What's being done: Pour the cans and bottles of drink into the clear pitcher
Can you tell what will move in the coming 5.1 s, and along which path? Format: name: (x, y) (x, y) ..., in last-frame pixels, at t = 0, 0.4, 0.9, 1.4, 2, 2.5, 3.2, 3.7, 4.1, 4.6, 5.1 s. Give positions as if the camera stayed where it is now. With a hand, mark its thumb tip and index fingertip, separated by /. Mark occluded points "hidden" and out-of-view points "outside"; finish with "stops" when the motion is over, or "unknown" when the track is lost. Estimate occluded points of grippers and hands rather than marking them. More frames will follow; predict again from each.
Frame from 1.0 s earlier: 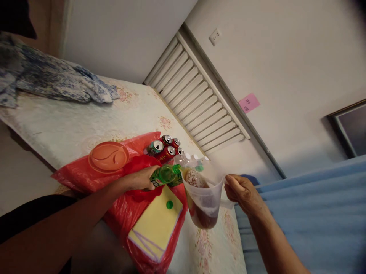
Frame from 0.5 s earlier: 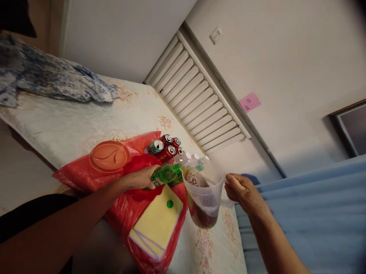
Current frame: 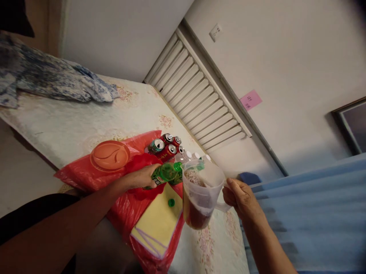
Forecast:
clear plastic pitcher: (201, 196) (194, 185) (167, 161) (166, 161) (163, 162) stops
green tea bottle: (166, 174) (162, 156) (144, 137) (145, 139) (159, 192) (184, 234) (199, 254) (203, 257) (215, 264) (216, 253) (226, 221)
green bottle cap: (171, 202) (171, 202) (171, 202) (171, 202) (171, 202) (184, 204) (231, 243) (233, 245) (218, 231) (221, 230) (239, 209)
left hand: (153, 185)/(163, 174) (159, 170)/(161, 153) (147, 151)/(140, 138) (147, 154)/(139, 140) (156, 201)/(146, 179) (171, 241)/(166, 212) (179, 261)/(179, 227) (183, 263)/(183, 230) (187, 263)/(186, 229) (194, 259)/(196, 225) (172, 207)/(171, 203)
right hand: (227, 177)/(234, 193) (229, 175)/(233, 192) (195, 164)/(194, 176) (188, 170)/(183, 182) (178, 194)/(180, 187) (181, 206)/(181, 203) (231, 248)/(228, 236) (228, 248)/(229, 231) (203, 272)/(208, 226) (196, 257)/(203, 232) (217, 219)/(218, 212)

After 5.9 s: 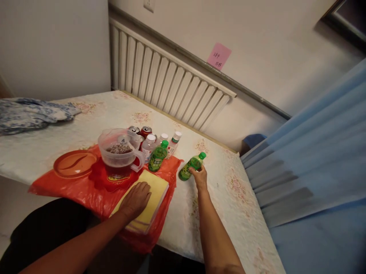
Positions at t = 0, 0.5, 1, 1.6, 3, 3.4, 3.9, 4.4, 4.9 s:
green tea bottle: (191, 167) (189, 162) stops
left hand: (150, 192)/(150, 193) (149, 191)/(149, 193) (149, 191)/(149, 193) (149, 192)/(149, 193) (149, 193)/(150, 193) (151, 191)/(152, 192) (154, 188)/(156, 189) (152, 188)/(157, 184) (153, 185)/(152, 168)
right hand: (190, 168)/(194, 165) (188, 162)/(192, 159) (187, 163)/(192, 159) (181, 170)/(186, 167) (177, 188)/(177, 187) (178, 187)/(177, 186) (177, 186)/(177, 186) (164, 160)/(174, 153) (159, 155)/(165, 151)

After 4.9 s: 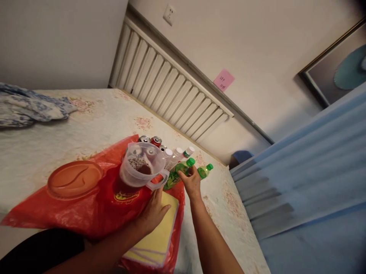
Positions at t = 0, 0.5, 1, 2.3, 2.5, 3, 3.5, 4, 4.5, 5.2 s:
clear plastic pitcher: (139, 169) (139, 169) (139, 169) (137, 170) (138, 168) (163, 162) (201, 179) (198, 198) (191, 194) (189, 190)
green tea bottle: (178, 174) (177, 193) (177, 201) (171, 222) (169, 225) (167, 219) (153, 182) (146, 178) stops
green bottle cap: (191, 162) (192, 180) (196, 189) hidden hidden hidden (157, 209) stops
left hand: (166, 204)/(165, 183) (169, 209)/(168, 188) (167, 215)/(170, 198) (153, 249)/(166, 220) (149, 257)/(164, 222) (142, 252)/(162, 216) (145, 199)/(152, 177) (138, 192)/(147, 173) (135, 194)/(145, 178) (136, 194)/(145, 177)
right hand: (178, 171)/(183, 167) (177, 196)/(181, 181) (193, 187)/(192, 182) (169, 170)/(161, 186) (165, 166)/(163, 183) (199, 153)/(197, 169) (237, 167)/(241, 184) (231, 174)/(236, 197) (220, 167)/(226, 188) (213, 160)/(219, 181)

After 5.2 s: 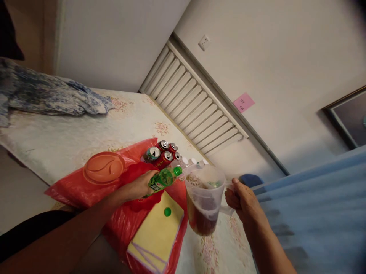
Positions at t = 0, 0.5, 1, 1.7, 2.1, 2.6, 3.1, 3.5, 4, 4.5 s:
right hand: (233, 177)/(235, 199) (230, 176)/(235, 196) (229, 174)/(235, 194) (229, 173)/(234, 191) (228, 173)/(235, 191) stops

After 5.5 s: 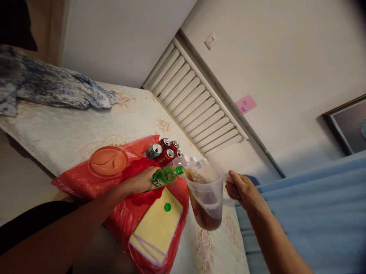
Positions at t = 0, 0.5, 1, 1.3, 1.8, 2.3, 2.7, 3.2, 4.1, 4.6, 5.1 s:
clear plastic pitcher: (206, 196) (205, 196) (201, 197) (200, 189) (173, 172) (165, 168) stops
green tea bottle: (165, 177) (165, 177) (164, 170) (163, 166) (154, 148) (147, 143) (145, 142) (142, 167) (189, 241) (191, 248) (193, 253)
green bottle cap: (168, 207) (168, 207) (168, 207) (168, 207) (168, 207) (168, 207) (168, 207) (173, 208) (245, 257) (250, 265) (247, 268)
right hand: (228, 170)/(236, 188) (228, 171)/(235, 189) (230, 178)/(233, 199) (234, 182)/(234, 201) (206, 177)/(202, 192) (189, 178)/(182, 190) (174, 203)/(177, 198) (170, 210)/(169, 206) (230, 249)/(228, 237) (235, 256)/(232, 246) (234, 259)/(232, 250)

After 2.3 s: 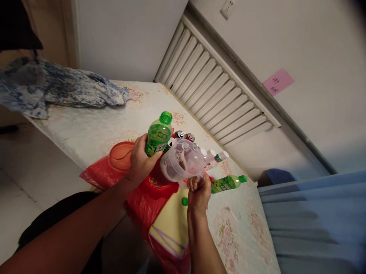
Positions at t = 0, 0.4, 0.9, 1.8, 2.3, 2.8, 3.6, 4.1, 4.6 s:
green tea bottle: (158, 136) (155, 135) (154, 161) (209, 240) (211, 247) (213, 253) (215, 253) (218, 254) (220, 254)
green bottle cap: (185, 202) (185, 202) (190, 202) (281, 273) outside outside outside outside (279, 271)
left hand: (159, 150)/(152, 135) (157, 152)/(150, 138) (159, 176)/(150, 159) (204, 262)/(204, 229) (207, 264)/(207, 233) (211, 269)/(210, 240) (210, 272)/(212, 242) outside/(214, 243) outside/(216, 242)
right hand: (206, 173)/(198, 186) (191, 197)/(194, 192) (187, 204)/(186, 200) (259, 258)/(257, 246) (266, 268)/(262, 255) (266, 271)/(263, 260) (264, 263)/(257, 254) (266, 258)/(265, 260) (262, 257)/(256, 242)

